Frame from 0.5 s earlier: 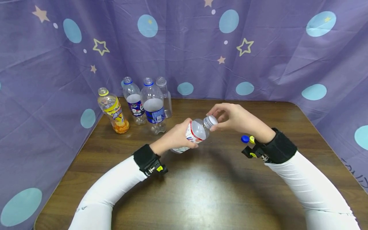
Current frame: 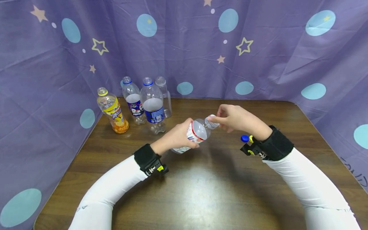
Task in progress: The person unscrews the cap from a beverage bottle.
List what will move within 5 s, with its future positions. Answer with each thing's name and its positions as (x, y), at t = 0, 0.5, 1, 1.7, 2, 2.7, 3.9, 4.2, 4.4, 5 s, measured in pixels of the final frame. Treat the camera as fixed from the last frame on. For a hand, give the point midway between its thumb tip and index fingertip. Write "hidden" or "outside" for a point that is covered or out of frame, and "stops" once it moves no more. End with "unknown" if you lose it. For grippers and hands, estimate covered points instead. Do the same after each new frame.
white bottle cap: (213, 121) (212, 121) (213, 121) (211, 120) (211, 120) (212, 120) (280, 123) hidden hidden hidden
right hand: (217, 120) (215, 124) (216, 117) (212, 122) (211, 118) (215, 123) (286, 121) unknown

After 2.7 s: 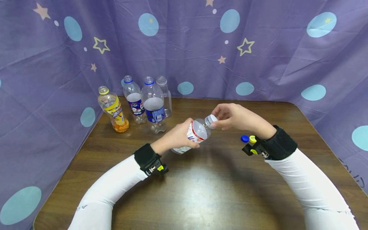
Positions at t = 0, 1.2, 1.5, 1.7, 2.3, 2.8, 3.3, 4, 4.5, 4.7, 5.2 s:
clear bottle with red and white label: (193, 135) (191, 134) (190, 134) (190, 134) (192, 135) (190, 134) (191, 135) (176, 125) (134, 123) (130, 123) (133, 123)
white bottle cap: (213, 120) (281, 124) hidden hidden hidden hidden hidden hidden hidden hidden hidden
left hand: (200, 137) (198, 136) (197, 137) (197, 137) (198, 137) (197, 136) (198, 137) (182, 125) (140, 119) (136, 119) (138, 121)
right hand: (216, 123) (287, 122) unknown

